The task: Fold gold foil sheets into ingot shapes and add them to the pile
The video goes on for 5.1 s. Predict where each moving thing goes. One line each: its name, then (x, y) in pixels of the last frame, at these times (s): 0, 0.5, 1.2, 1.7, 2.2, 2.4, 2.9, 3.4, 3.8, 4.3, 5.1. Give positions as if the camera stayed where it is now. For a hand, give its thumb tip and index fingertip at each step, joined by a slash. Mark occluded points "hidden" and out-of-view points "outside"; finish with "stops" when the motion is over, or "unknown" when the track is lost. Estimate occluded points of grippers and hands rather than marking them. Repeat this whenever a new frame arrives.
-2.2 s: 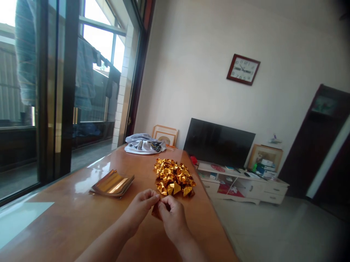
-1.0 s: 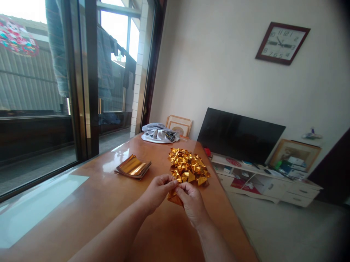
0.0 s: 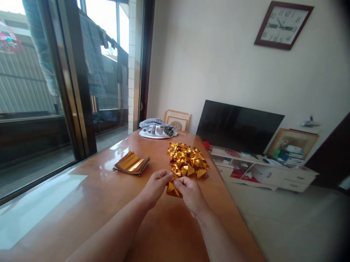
folded gold foil ingot: (173, 188) (171, 183) (168, 179) (175, 189) (175, 191) (175, 188) (175, 184) (177, 183) (178, 182) (179, 182) (178, 187)
left hand: (175, 174)/(172, 183) (171, 169)/(167, 180) (168, 167)/(165, 177) (174, 183)/(177, 183) (180, 185)/(177, 189) (179, 182)/(176, 186) (177, 178)/(177, 179) (179, 179)/(179, 182) stops
right hand: (174, 180)/(174, 185) (176, 180)/(175, 187) (177, 181)/(177, 188) (179, 189)/(181, 194) (182, 182)/(182, 189) (185, 176)/(183, 181) (182, 179)/(180, 178) (183, 178)/(182, 178) (183, 177)/(182, 180) (184, 176)/(185, 180) (186, 176)/(185, 177)

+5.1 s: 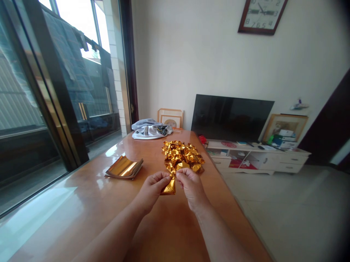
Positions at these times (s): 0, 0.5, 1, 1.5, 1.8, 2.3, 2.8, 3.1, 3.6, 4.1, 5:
folded gold foil ingot: (170, 186) (169, 191) (169, 188) (170, 189) (173, 183) (173, 180) (174, 178) (172, 178) stops
left hand: (172, 178)/(172, 183) (175, 181)/(171, 188) (174, 180)/(172, 186) (174, 181)/(172, 188) (172, 181)/(171, 184) (165, 184)/(169, 172) (160, 171)/(165, 176) (168, 181)/(167, 182) (163, 180)/(166, 179) (163, 177)/(167, 177) (166, 176)/(167, 177)
right hand: (178, 174)/(178, 176) (176, 178)/(176, 178) (174, 177)/(175, 180) (176, 175)/(177, 179) (180, 172)/(181, 176) (183, 171)/(184, 175) (184, 170)/(186, 173) (182, 171)/(183, 173) (184, 171)/(185, 172) (180, 173)/(183, 172) (179, 177)/(181, 174)

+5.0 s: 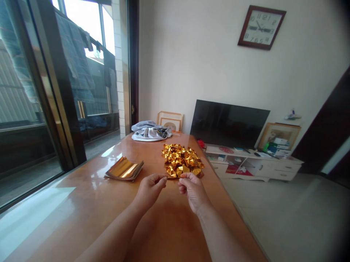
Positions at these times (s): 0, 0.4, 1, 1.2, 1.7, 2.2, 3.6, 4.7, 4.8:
left hand: (168, 178)/(168, 180) (168, 179)/(169, 181) (166, 180)/(166, 175) (165, 182)/(166, 173) (165, 183)/(169, 174) (165, 184)/(169, 175) (161, 184)/(166, 175) (162, 184)/(160, 181) (162, 184)/(161, 181)
right hand: (181, 180)/(182, 177) (180, 185)/(181, 181) (178, 180)/(178, 178) (177, 181)/(177, 174) (175, 183)/(173, 174) (176, 183)/(173, 177) (177, 184)/(174, 182) (178, 184)/(177, 189) (178, 184)/(177, 190)

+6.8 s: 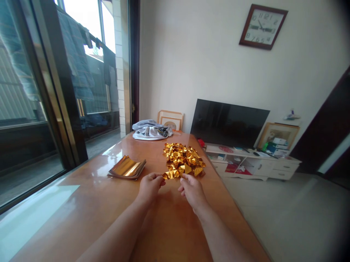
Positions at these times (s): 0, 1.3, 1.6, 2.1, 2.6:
left hand: (164, 177)/(165, 179) (171, 175)/(174, 175) (168, 172)/(173, 174) (166, 179)/(166, 184) (163, 180)/(162, 185)

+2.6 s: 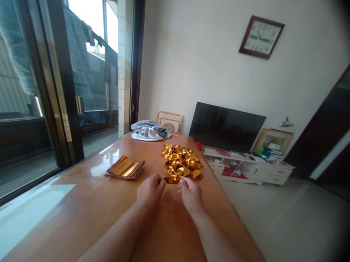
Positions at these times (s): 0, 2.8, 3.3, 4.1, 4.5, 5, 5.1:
gold foil sheet with white back: (125, 167) (124, 165) (124, 166) (129, 163) (149, 166) (168, 190) (168, 192)
left hand: (162, 181)/(161, 186) (136, 167)/(137, 171) (138, 170)/(137, 175) (131, 167)/(131, 170) (141, 161)/(140, 165) (158, 175)/(156, 176) (159, 177)/(157, 177)
right hand: (181, 180)/(179, 177) (179, 190)/(182, 200) (179, 192)/(184, 203) (179, 191)/(184, 202) (180, 189)/(183, 199) (180, 190)/(180, 178) (180, 191)/(180, 179)

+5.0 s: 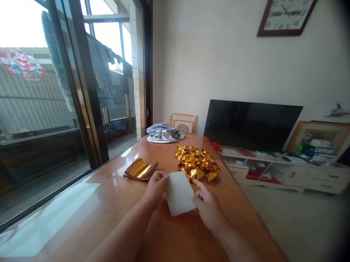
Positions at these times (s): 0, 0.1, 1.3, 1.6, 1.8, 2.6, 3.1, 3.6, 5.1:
gold foil sheet with white back: (180, 193) (180, 195) (185, 197) (184, 196) (183, 195) (183, 199) stops
left hand: (170, 176)/(168, 178) (170, 179)/(169, 178) (178, 216)/(182, 217) (180, 216)/(182, 216) (181, 215)/(182, 216) (176, 211)/(173, 217) (177, 211)/(175, 217) (178, 210)/(174, 218) (177, 210)/(172, 217)
right hand: (191, 193)/(193, 180) (192, 194)/(192, 181) (194, 201)/(191, 202) (199, 205)/(194, 203) (196, 215)/(193, 212) (195, 210)/(199, 215) stops

